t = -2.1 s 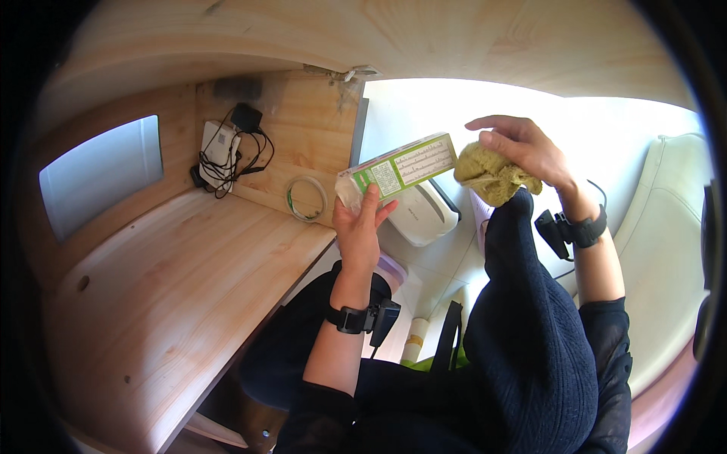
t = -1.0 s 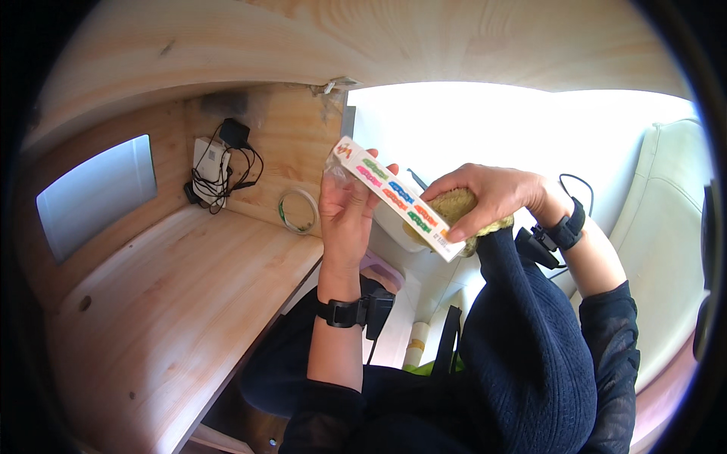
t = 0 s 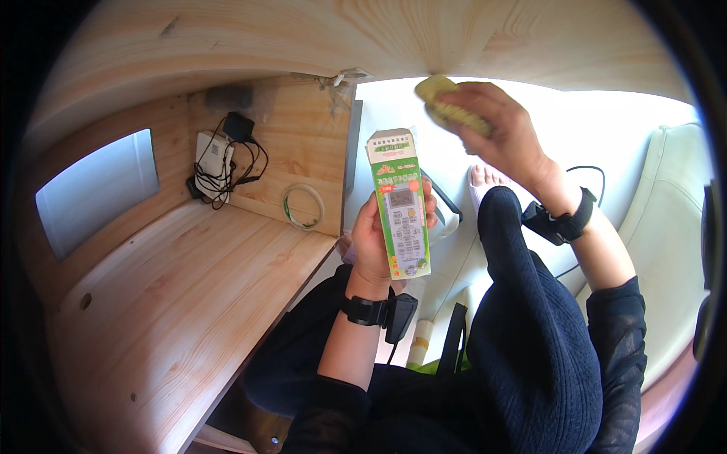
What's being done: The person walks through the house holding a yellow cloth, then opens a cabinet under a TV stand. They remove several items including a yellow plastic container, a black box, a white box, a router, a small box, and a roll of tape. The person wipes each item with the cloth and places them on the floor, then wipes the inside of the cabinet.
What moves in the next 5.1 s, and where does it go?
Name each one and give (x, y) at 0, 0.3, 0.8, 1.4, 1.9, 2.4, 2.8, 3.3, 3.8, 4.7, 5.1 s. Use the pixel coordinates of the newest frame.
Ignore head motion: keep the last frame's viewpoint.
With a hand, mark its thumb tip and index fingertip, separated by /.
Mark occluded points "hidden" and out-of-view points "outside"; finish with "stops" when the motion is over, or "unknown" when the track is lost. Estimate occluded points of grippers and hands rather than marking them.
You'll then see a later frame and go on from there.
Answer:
yellow cloth: (450, 104) (416, 148) (456, 195) (432, 204) (454, 162) (460, 185) (479, 155) (478, 161) (459, 153) (316, 111) (294, 173)
green and white remote-control box: (400, 204) (421, 210) (389, 194) (397, 195) (394, 195) (394, 214) (407, 210) (405, 211) (413, 228) stops
white tape roll with green core: (302, 207) (302, 207) (302, 207) (302, 207) (302, 207) (302, 207) (302, 207) (302, 207) (305, 202) (259, 268) (237, 270)
left hand: (373, 188)/(412, 170) (379, 185)/(417, 166) (364, 181)/(405, 164) (372, 180)/(412, 167) (370, 182)/(410, 170) (378, 198)/(410, 189) (398, 208)/(406, 198) (404, 211)/(391, 201) (331, 204)/(307, 194) (293, 301)/(263, 271) (268, 305)/(240, 274)
right hand: (454, 129)/(443, 103) (445, 182)/(419, 158) (486, 207)/(464, 207) (465, 223)/(441, 224) (486, 188)/(458, 173) (487, 199)/(467, 192) (501, 160)/(474, 145) (499, 164)/(474, 151) (481, 156)/(455, 143) (326, 161)/(299, 147) (318, 197)/(297, 193)

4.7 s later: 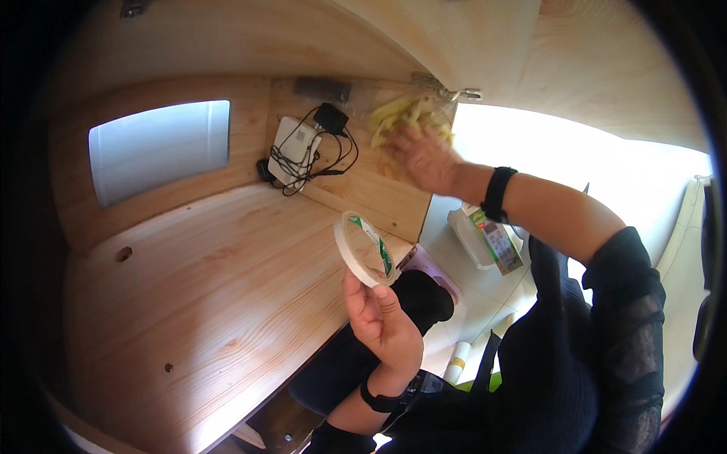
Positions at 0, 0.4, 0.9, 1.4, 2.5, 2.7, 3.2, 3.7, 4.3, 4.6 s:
yellow cloth: (407, 120) (376, 175) (357, 171) (389, 134) (487, 139) (492, 138) (479, 149) (513, 161) (538, 152) (509, 192)
white tape roll with green core: (366, 249) (345, 248) (351, 238) (359, 229) (389, 199) (395, 194) stops
black remote in clear plastic bag: (323, 89) (323, 89) (323, 89) (323, 89) (323, 89) (324, 90) (327, 103) (455, 182) (516, 203) (507, 165)
left hand: (385, 288)/(354, 257) (361, 288)/(329, 255) (359, 274)/(332, 246) (371, 260)/(347, 235) (378, 101)/(338, 94) (362, 96)/(340, 91) (299, 140)/(305, 123) (382, 214)/(394, 192) (489, 223)/(494, 207) (478, 217)/(484, 200)
right hand: (410, 170)/(386, 151) (396, 202)/(375, 195) (375, 208)/(358, 206) (404, 174)/(386, 160) (512, 165)/(492, 157) (518, 163)/(498, 154) (505, 173)/(484, 161) (528, 145)/(505, 125) (530, 163)/(532, 134) (515, 235)/(500, 214)

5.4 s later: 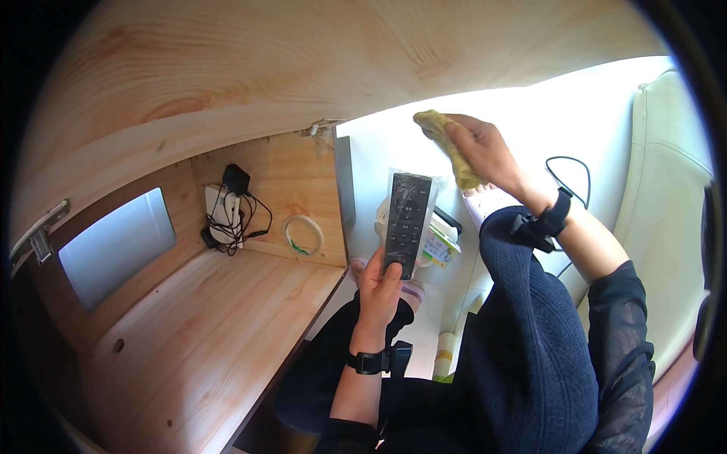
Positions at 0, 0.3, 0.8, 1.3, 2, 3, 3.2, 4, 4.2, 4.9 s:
yellow cloth: (450, 145) (430, 181) (438, 193) (425, 209) (424, 216) (424, 232) (428, 241) (249, 147) (239, 149) (286, 142)
black remote in clear plastic bag: (407, 225) (407, 218) (415, 202) (401, 200) (397, 225) (370, 234) (353, 230) (333, 271) (313, 263) (344, 276)
left hand: (394, 259)/(401, 238) (408, 253)/(412, 234) (419, 235)/(409, 212) (410, 231)/(397, 215) (368, 224)/(378, 221) (341, 217)/(362, 226) (319, 219)/(339, 218) (302, 265)/(320, 249) (303, 270)/(322, 253) (303, 272)/(320, 257)
right hand: (445, 133)/(434, 126) (429, 145)/(401, 169) (427, 169)/(412, 177) (417, 192)/(399, 203) (409, 239)/(405, 225) (421, 260)/(411, 243) (435, 263)/(421, 241) (260, 171)/(246, 152) (241, 167)/(234, 150) (293, 164)/(278, 143)

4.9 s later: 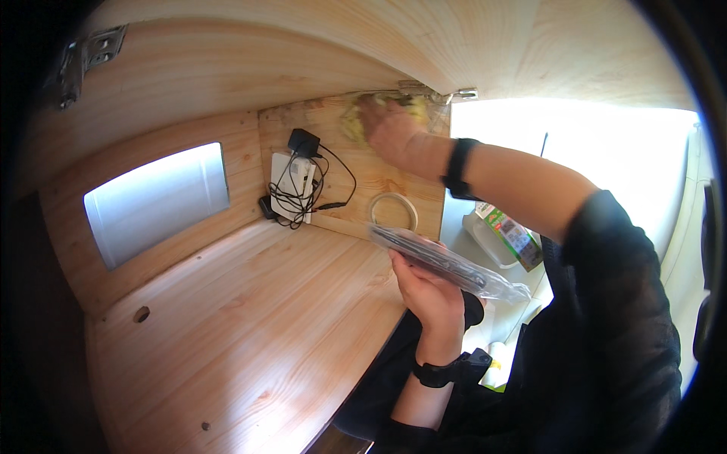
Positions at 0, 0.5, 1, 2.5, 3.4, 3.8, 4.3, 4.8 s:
yellow cloth: (375, 116) (398, 129) (413, 121) (398, 120) outside outside (484, 179) (526, 182)
black remote in clear plastic bag: (441, 261) (435, 252) (441, 258) (444, 258) (438, 285) (469, 275) (453, 234) (399, 154)
left hand: (387, 254)/(409, 239) (385, 249)/(402, 232) (392, 252)/(410, 233) (399, 253)/(417, 236) (368, 289)/(396, 254) (398, 255)/(430, 229) (430, 225)/(421, 205) (394, 165)/(376, 164)
right hand: (380, 140)/(366, 116) (409, 166)/(387, 136) (417, 155)/(403, 143) (418, 137)/(398, 118) (325, 164)/(322, 123) (225, 129)/(227, 105) (493, 156)/(486, 137) (537, 175)/(512, 151)

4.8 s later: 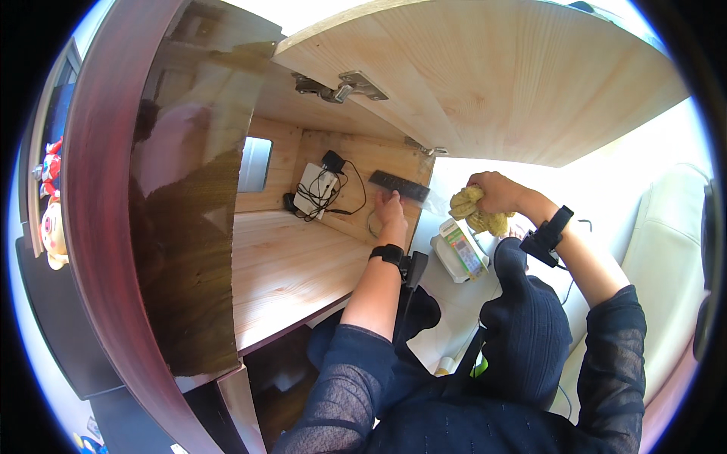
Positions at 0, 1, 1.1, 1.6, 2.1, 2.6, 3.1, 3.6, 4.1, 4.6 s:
yellow cloth: (475, 210) (343, 172) (328, 172) (306, 161) (317, 174) (350, 179) (333, 188) (354, 190) (368, 179) (366, 176)
black remote in clear plastic bag: (400, 186) (401, 194) (389, 187) (403, 187) (398, 181) (406, 175) (408, 172) (396, 190) stops
white router with black cables and adapters: (315, 191) (315, 191) (315, 191) (315, 191) (334, 197) (355, 208) (363, 216) (385, 219) (390, 223) (398, 224)
left hand: (394, 192)/(382, 190) (333, 171)/(329, 162) (322, 163)/(316, 157) (318, 167)/(310, 167) (330, 178)/(322, 177) (356, 180)/(353, 175) (346, 192)/(345, 188) (367, 193)/(367, 188) (378, 184)/(382, 179) (378, 181)/(380, 176)
right hand: (482, 205)/(470, 191) (373, 178)/(367, 163) (384, 192)/(378, 176) (394, 207)/(377, 195) (413, 195)/(397, 171) (408, 192)/(412, 171) (410, 193)/(415, 169) (400, 209)/(399, 188) (400, 216)/(401, 187) (409, 215)/(400, 187)

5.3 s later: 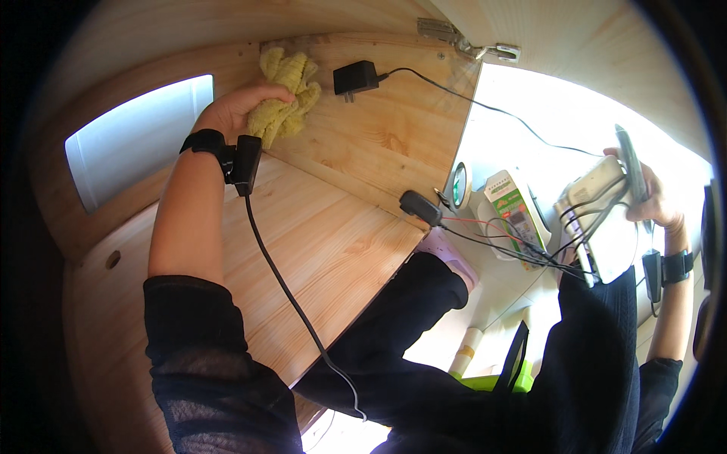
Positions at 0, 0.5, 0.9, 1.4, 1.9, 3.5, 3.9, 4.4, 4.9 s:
yellow cloth: (282, 96) (325, 82) (319, 88) (278, 79) (252, 80) (278, 54) (403, 62) (255, 57) (266, 52)
black remote in clear plastic bag: (630, 166) (661, 173) (665, 177) (654, 156) (641, 168) (537, 107) stops
white router with black cables and adapters: (598, 219) (633, 208) (638, 194) (631, 185) (617, 188) stops
left hand: (296, 94)/(302, 86) (334, 79)/(336, 67) (323, 85)/(328, 75) (282, 66)/(282, 65) (250, 62)/(230, 89) (305, 55)/(297, 53) (417, 66)/(407, 56) (272, 62)/(266, 48) (275, 46)/(271, 41)
right hand: (630, 220)/(608, 152) (657, 210)/(647, 163) (659, 198)/(656, 159) (650, 179)/(662, 148) (646, 194)/(650, 156) (524, 168)/(507, 149) (478, 194)/(454, 180) (488, 206)/(469, 196) (474, 215)/(458, 207)

